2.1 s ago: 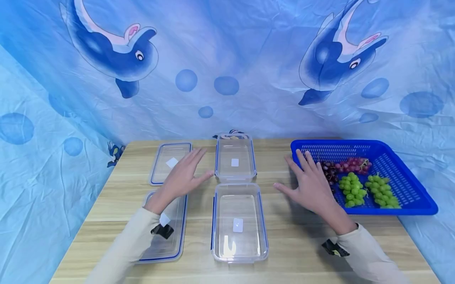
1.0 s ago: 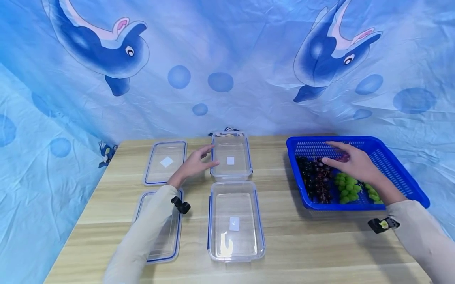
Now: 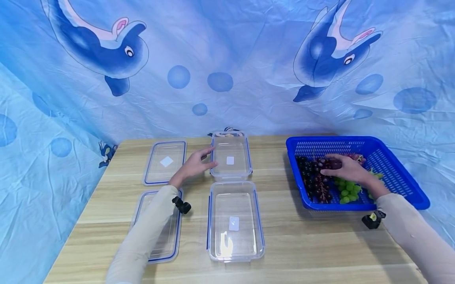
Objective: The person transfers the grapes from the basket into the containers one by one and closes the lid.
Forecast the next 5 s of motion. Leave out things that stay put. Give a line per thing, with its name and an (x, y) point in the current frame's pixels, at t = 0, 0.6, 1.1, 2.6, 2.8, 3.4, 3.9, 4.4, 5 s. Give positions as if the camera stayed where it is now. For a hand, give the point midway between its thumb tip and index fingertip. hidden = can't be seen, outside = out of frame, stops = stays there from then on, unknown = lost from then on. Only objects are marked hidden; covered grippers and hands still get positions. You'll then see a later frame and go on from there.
dark red grape bunch: (322, 181) (321, 180) (321, 181) (326, 147) (323, 141) (285, 129) (254, 125) (231, 134) (222, 151)
right hand: (321, 164) (319, 165) (320, 167) (334, 138) (329, 130) (290, 112) (253, 109) (230, 120) (220, 139)

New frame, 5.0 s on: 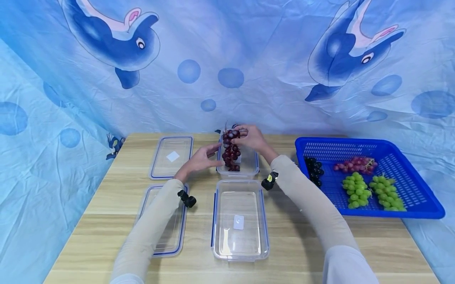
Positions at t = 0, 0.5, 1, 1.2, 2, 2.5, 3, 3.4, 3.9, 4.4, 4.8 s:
black grape bunch: (314, 170) (314, 170) (314, 170) (314, 170) (314, 170) (314, 170) (314, 170) (314, 170) (314, 170) (324, 177) (323, 176)
right hand: (228, 136) (228, 141) (228, 143) (228, 142) (245, 123) (283, 129) (310, 147) (315, 163) (311, 169) stops

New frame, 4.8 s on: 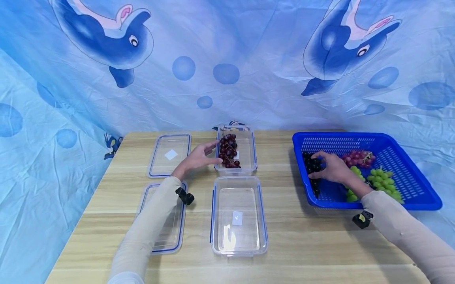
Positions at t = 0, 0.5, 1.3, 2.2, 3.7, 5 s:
black grape bunch: (313, 170) (313, 172) (314, 172) (324, 157) (260, 130) (241, 148)
right hand: (309, 168) (314, 167) (315, 168) (329, 148) (263, 118) (239, 141)

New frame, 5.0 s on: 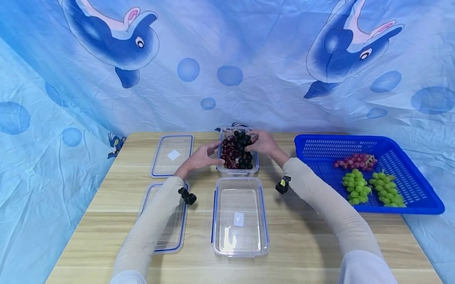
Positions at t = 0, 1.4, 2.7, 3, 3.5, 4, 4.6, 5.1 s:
black grape bunch: (243, 149) (245, 151) (251, 159) stops
small clear lid with blue seal: (173, 155) (173, 155) (173, 155) (173, 155) (173, 156) (180, 147) (218, 139) (236, 127)
left hand: (218, 151) (216, 147) (148, 146) (148, 150) (149, 154) (155, 149) (191, 137) (210, 127)
right hand: (242, 142) (242, 138) (188, 141) (187, 149) (186, 151) (195, 141) (234, 136) (252, 126)

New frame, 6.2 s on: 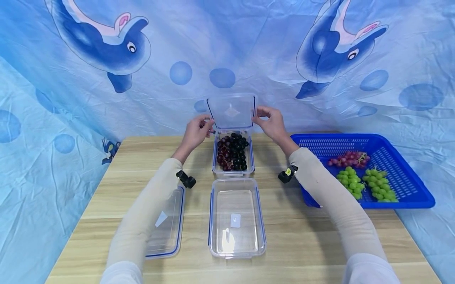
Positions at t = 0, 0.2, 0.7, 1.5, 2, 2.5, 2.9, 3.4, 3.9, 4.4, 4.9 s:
small clear lid with blue seal: (232, 111) (232, 119) (233, 128) (232, 136) (232, 144) (232, 148) stops
left hand: (210, 121) (209, 124) (208, 125) (209, 135) (210, 142) (212, 147) stops
right hand: (248, 113) (249, 116) (252, 120) (249, 135) (248, 145) (246, 148) (243, 145) (243, 146) (248, 142) (248, 147) (246, 148)

